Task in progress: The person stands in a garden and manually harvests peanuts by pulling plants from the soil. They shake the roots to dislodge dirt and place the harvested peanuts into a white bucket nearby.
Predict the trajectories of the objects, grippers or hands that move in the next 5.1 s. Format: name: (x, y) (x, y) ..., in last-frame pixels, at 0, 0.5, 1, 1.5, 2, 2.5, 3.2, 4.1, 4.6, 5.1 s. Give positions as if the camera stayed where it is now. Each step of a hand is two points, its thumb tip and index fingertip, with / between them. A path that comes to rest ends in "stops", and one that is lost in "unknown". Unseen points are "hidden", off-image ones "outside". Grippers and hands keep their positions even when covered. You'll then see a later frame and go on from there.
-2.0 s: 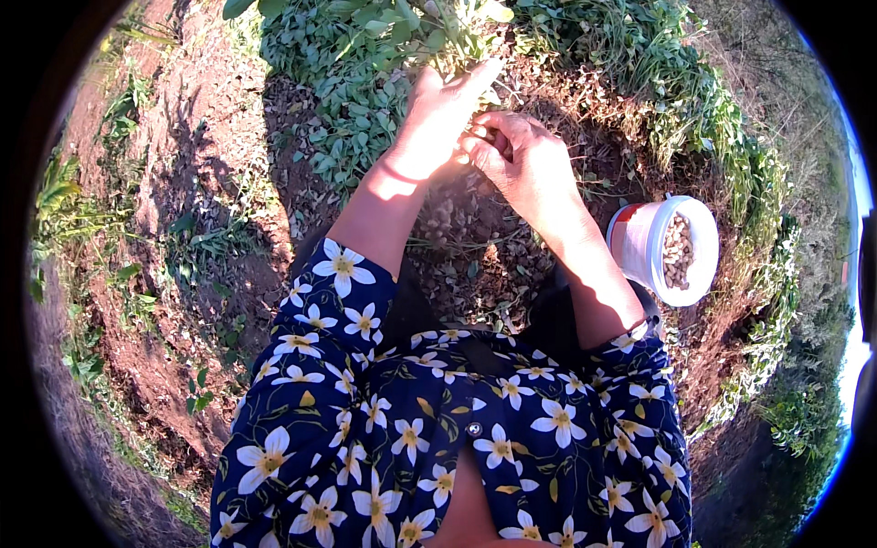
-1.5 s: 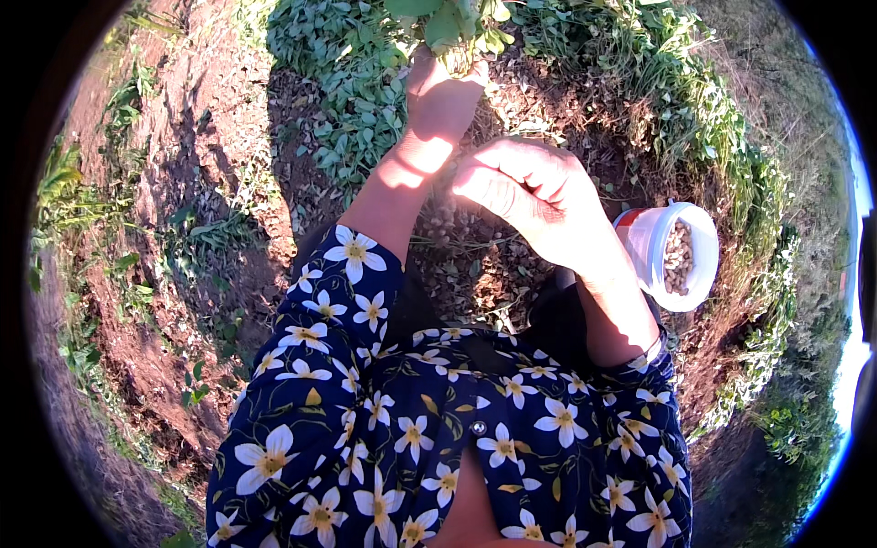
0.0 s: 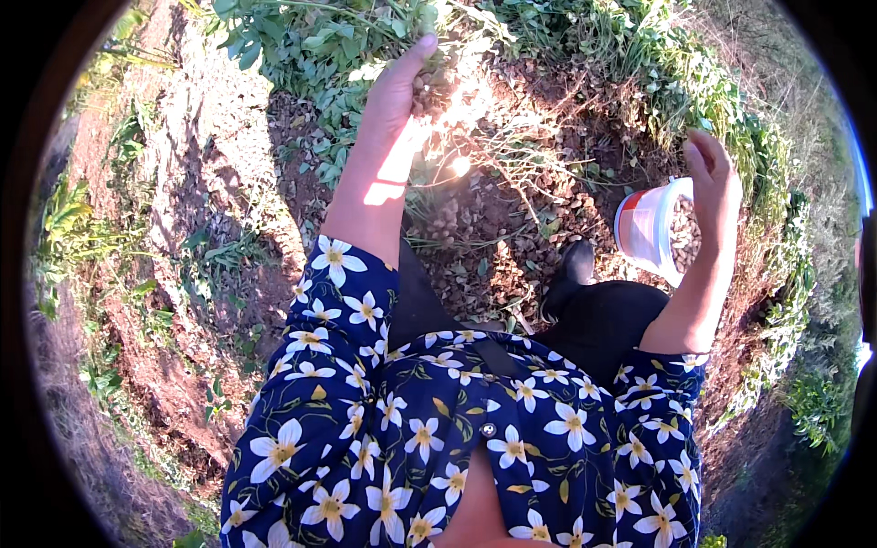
leafy peanut plant with roots: (408, 48) (394, 38) (362, 45) (463, 49) (548, 66) (563, 16) hidden hidden hidden hidden
leafy peanut plant with pods: (425, 189) (425, 189) (425, 189) (425, 189) (425, 189) (425, 189) (425, 189) (489, 52) (502, 2) (387, 39)
left hand: (435, 41)/(444, 56) (421, 35)/(440, 43) (364, 35)/(400, 41) (515, 109)/(489, 72) (460, 90)/(471, 75) (402, 78)/(394, 69) (344, 63)/(356, 59) (365, 65)/(382, 61) (448, 77)/(448, 50) (456, 104)/(462, 55)
right hand: (690, 151)/(694, 138) (487, 157)/(476, 149) (618, 118)/(628, 127) (535, 122)/(543, 95) (569, 100)/(558, 97) (587, 39)/(582, 34) (452, 196)/(461, 185) (572, 102)/(564, 94) (576, 74)/(579, 56) (481, 118)/(479, 90)

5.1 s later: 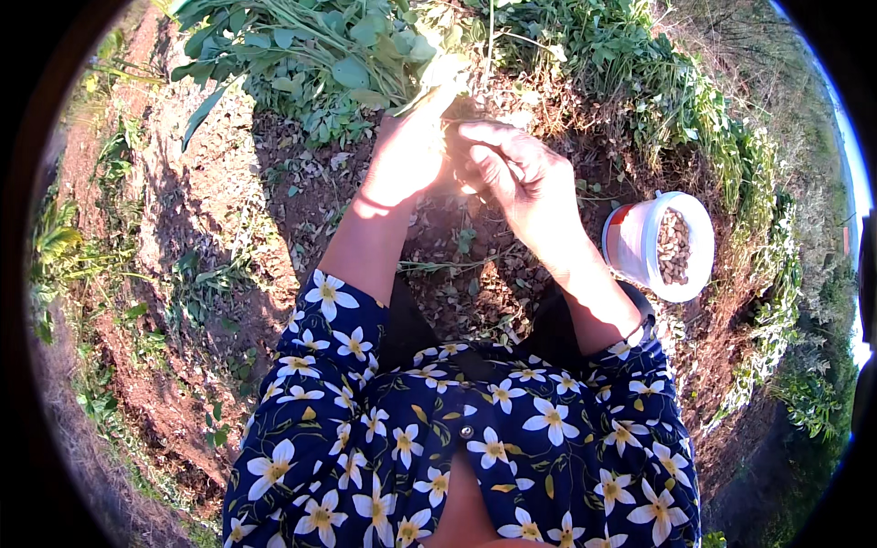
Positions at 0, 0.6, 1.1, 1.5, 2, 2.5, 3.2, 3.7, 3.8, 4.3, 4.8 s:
leafy peanut plant with pods: (384, 75) (452, 87) (443, 98) (429, 94) (438, 91) (424, 92) (449, 95) (440, 68) (395, 71) (417, 83) (378, 83)
left hand: (449, 134)/(456, 85) (475, 110)/(486, 84) (466, 115)/(489, 119) (457, 115)/(481, 108) (468, 147)/(483, 116) (458, 152)/(475, 112) (475, 107)/(482, 90) (441, 88)/(420, 64) (417, 67)/(389, 50) (444, 96)/(440, 101) (409, 77)/(402, 74)
right hand: (477, 155)/(475, 125) (509, 138)/(496, 119) (517, 120)/(502, 102) (507, 163)/(511, 144) (493, 173)/(489, 146) (493, 168)/(486, 151) (481, 186)/(488, 171) (482, 208)/(462, 223) (470, 225)/(453, 238) (468, 174)/(473, 169) (516, 183)/(498, 176)

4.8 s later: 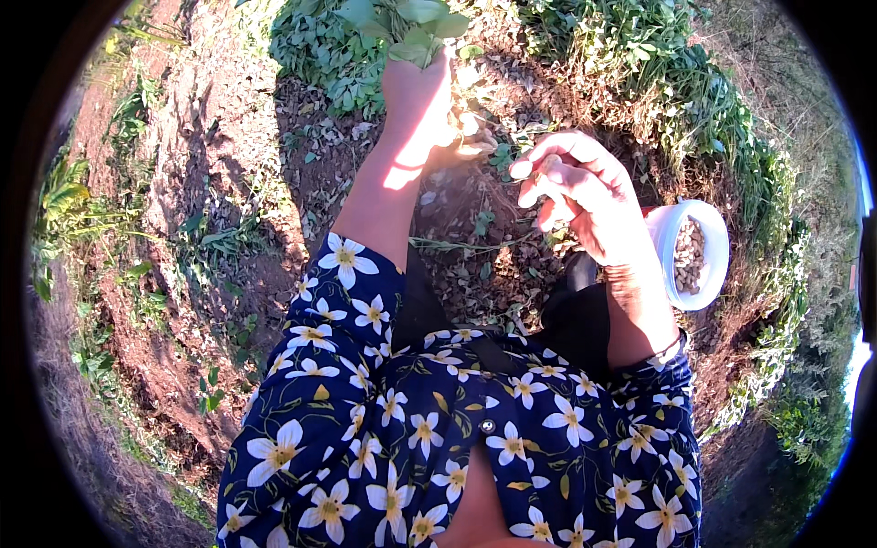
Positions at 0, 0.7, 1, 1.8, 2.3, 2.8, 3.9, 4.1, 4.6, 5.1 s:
leafy peanut plant with pods: (418, 48) (430, 37) (426, 43) (531, 88) (496, 74) (501, 71) (489, 71) (481, 68) (502, 70) (418, 50)
left hand: (446, 49)/(440, 45) (462, 60)/(458, 51) (467, 60)/(472, 62) (555, 120)/(560, 114) (525, 139)/(526, 87) (519, 140)/(539, 99) (510, 111)/(513, 80) (496, 122)/(521, 94) (533, 95)/(516, 76) (465, 46)/(457, 33)
right hand: (554, 165)/(535, 155) (487, 204)/(490, 224) (725, 201)/(730, 203) (540, 146)/(549, 126) (528, 157)/(534, 130) (529, 162)/(539, 135) (519, 160)/(521, 145) (514, 167)/(516, 145) (509, 159)/(499, 167) (506, 149)/(511, 143)

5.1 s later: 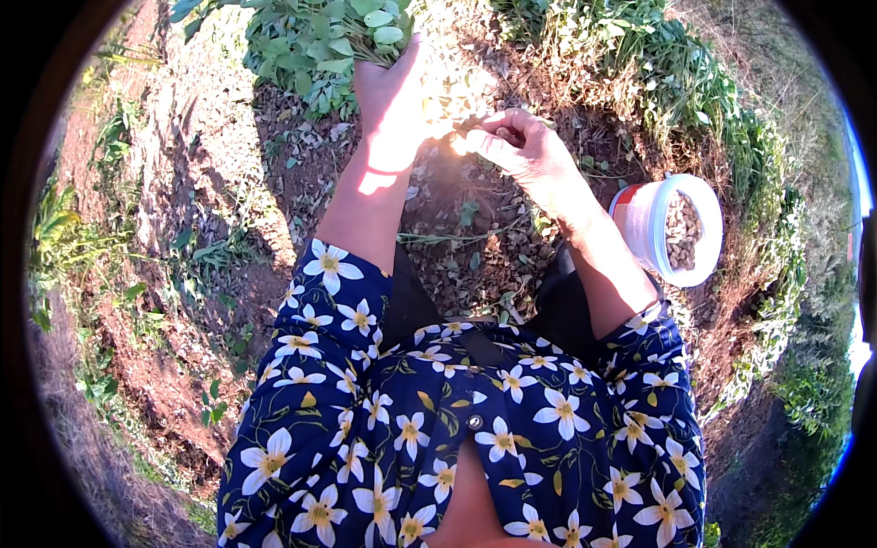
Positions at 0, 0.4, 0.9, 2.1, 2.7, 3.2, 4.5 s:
leafy peanut plant with pods: (377, 48) (389, 50) (400, 50) (385, 51) (378, 48) (493, 64) (491, 68)
left hand: (423, 38)/(415, 26) (440, 80)/(442, 55) (454, 56)/(449, 45) (430, 51)/(428, 44) (426, 43)/(431, 39) (535, 119)/(529, 96) (527, 110)/(533, 92)
right hand: (475, 137)/(481, 130) (457, 153)/(480, 133) (465, 150)/(462, 159) (468, 145)/(469, 142) (575, 95)/(574, 107) (542, 99)/(541, 98) (591, 91)/(582, 102)

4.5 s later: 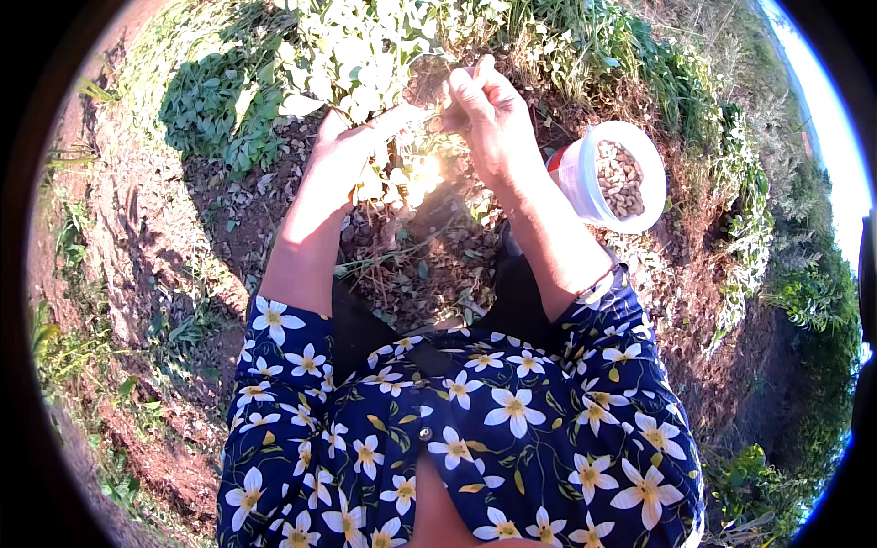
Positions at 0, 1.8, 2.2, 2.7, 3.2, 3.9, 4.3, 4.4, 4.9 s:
leafy peanut plant with pods: (359, 85) (267, 98) (256, 98) (256, 96) (265, 92) (290, 85) (284, 86) (287, 84) (265, 93)
left hand: (402, 113)/(407, 93) (296, 90)/(315, 82) (284, 83)/(301, 86) (288, 79)/(312, 80) (263, 80)/(287, 83) (297, 87)/(320, 82) (299, 86)/(318, 79) (304, 85)/(323, 78) (278, 85)/(293, 98)
right hand: (459, 73)/(456, 86) (369, 160)/(373, 147) (400, 139)/(392, 123) (356, 146)/(360, 137) (402, 108)/(392, 104) (471, 54)/(464, 57) (360, 150)/(357, 137) (359, 151)/(358, 140) (465, 57)/(455, 63)

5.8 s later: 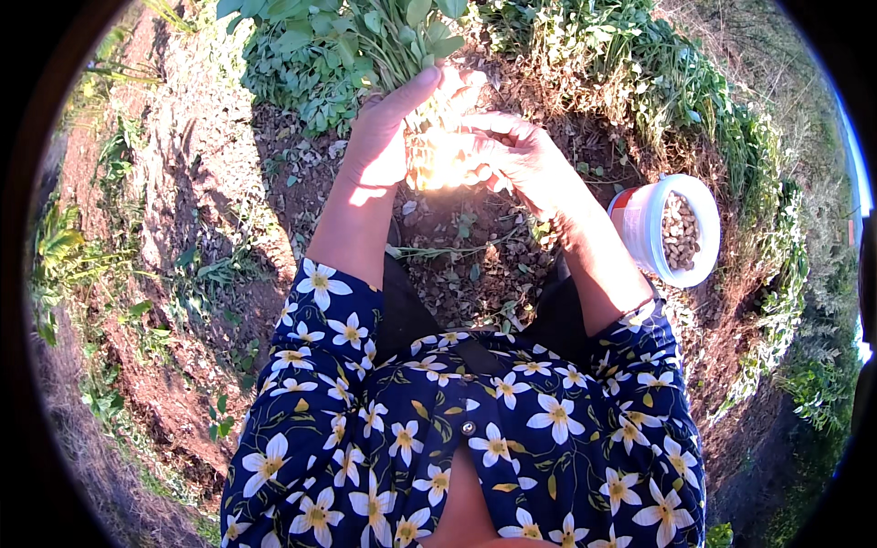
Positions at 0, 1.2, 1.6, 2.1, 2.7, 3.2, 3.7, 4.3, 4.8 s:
leafy peanut plant with pods: (404, 66) (408, 62) (443, 65) (394, 71) (411, 62) (410, 68) (442, 69) (429, 58) (437, 67)
left hand: (434, 75)/(437, 61) (423, 62)/(429, 86) (450, 64)/(452, 90) (394, 57)/(421, 73) (417, 54)/(439, 74) (427, 63)/(442, 78) (459, 70)/(462, 99) (441, 77)/(453, 63) (467, 107)/(469, 71)
right hand: (472, 139)/(464, 130) (669, 155)/(676, 150) (495, 150)/(483, 148) (706, 114)/(683, 135) (450, 173)/(457, 147) (446, 181)/(472, 157) (532, 113)/(524, 113) (523, 113)/(510, 127) (457, 130)/(465, 134)

